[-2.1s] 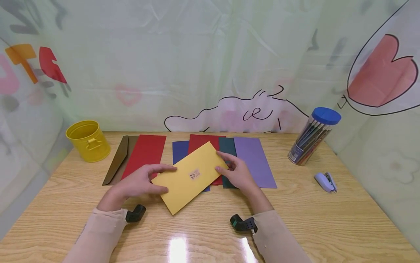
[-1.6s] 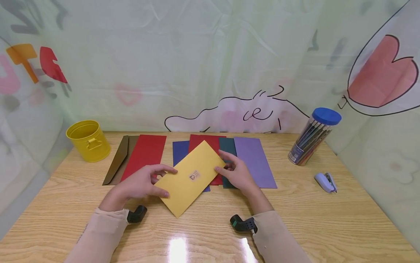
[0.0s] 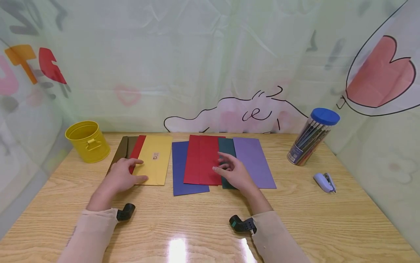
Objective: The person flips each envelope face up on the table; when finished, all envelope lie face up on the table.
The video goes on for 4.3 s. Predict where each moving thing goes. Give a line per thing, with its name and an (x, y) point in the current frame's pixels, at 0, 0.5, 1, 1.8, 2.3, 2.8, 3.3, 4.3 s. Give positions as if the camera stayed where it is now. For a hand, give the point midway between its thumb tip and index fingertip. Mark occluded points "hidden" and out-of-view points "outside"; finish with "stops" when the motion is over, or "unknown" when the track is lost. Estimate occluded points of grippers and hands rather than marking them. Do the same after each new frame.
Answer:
blue envelope: (181, 168) (181, 168) (181, 168) (180, 167) (180, 167) (180, 167) (180, 169) (183, 179)
left hand: (156, 170) (177, 172) (190, 179) (190, 179) (190, 180) (189, 179) (188, 179) (190, 186)

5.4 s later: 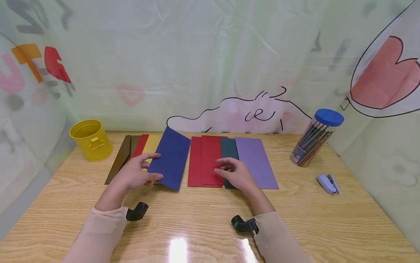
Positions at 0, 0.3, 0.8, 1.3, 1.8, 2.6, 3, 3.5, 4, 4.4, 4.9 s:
blue envelope: (169, 159) (178, 158) (198, 175) (199, 178) (199, 178) (195, 165) (193, 169) (192, 179) (193, 180) (193, 180) (189, 175)
left hand: (172, 166) (177, 166) (191, 180) (195, 190) (196, 192) (189, 165) (191, 179) (188, 189) (189, 190) (187, 189) (184, 186)
right hand: (225, 166) (226, 161) (230, 158) (231, 159) (231, 159) (234, 153) (228, 162) stops

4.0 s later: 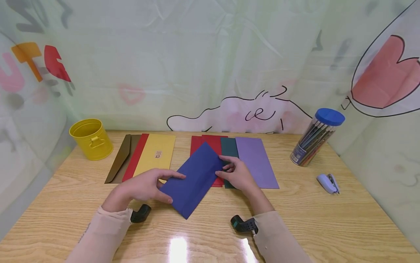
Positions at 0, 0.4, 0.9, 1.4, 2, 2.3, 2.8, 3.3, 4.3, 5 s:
blue envelope: (193, 179) (193, 179) (188, 175) (169, 157) (166, 155) stops
red envelope: (196, 143) (196, 143) (196, 143) (196, 143) (196, 143) (196, 143) (196, 143) (196, 143) (195, 163) (189, 151)
left hand: (189, 189) (187, 189) (184, 185) (172, 169) (170, 167) (171, 171) (191, 172) (204, 178) (207, 175) (187, 163)
right hand: (227, 164) (227, 164) (227, 164) (227, 164) (227, 164) (226, 164) (226, 164) (226, 166) (225, 166) (232, 154)

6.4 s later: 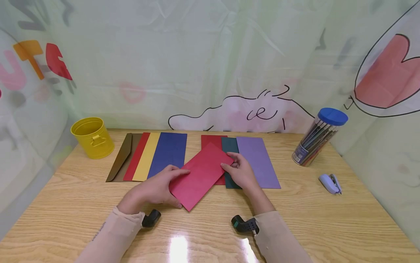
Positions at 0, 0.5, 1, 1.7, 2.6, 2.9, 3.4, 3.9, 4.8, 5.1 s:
red envelope: (200, 175) (200, 177) (201, 175) (198, 165) (199, 174) (198, 171) (178, 157) (175, 153) stops
red envelope: (213, 142) (213, 142) (213, 142) (213, 142) (213, 142) (213, 142) (213, 142) (213, 142) (213, 142) (213, 158)
left hand: (197, 188) (197, 189) (196, 191) (192, 168) (199, 188) (197, 184) (184, 170) (191, 171) (220, 178) (218, 173)

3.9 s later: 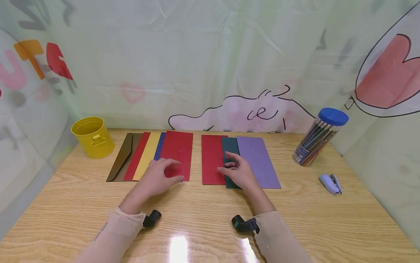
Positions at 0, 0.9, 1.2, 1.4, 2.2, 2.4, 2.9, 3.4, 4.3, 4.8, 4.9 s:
red envelope: (213, 159) (213, 159) (214, 158) (212, 158) (200, 172) (194, 183) (194, 188) (194, 188) (189, 164) (187, 169) (187, 169)
left hand: (192, 171) (221, 178) (219, 173) (219, 173) (189, 177) (183, 183) (188, 199) (190, 199) (176, 178) (169, 164) (171, 166)

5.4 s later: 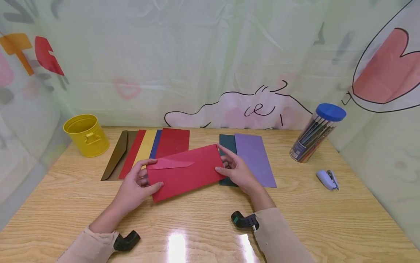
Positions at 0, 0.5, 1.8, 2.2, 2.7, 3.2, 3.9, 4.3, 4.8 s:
red envelope: (186, 172) (189, 178) (175, 155) stops
dark green envelope: (228, 145) (228, 145) (228, 145) (228, 145) (228, 145) (228, 161) (224, 163) stops
left hand: (170, 172) (172, 180) (180, 173) (194, 173) (228, 175) (232, 183) (222, 180) (226, 178) (222, 179)
right hand: (226, 156) (227, 156) (227, 155) (226, 156) (228, 154) (231, 149) (247, 152) (245, 155) (245, 156)

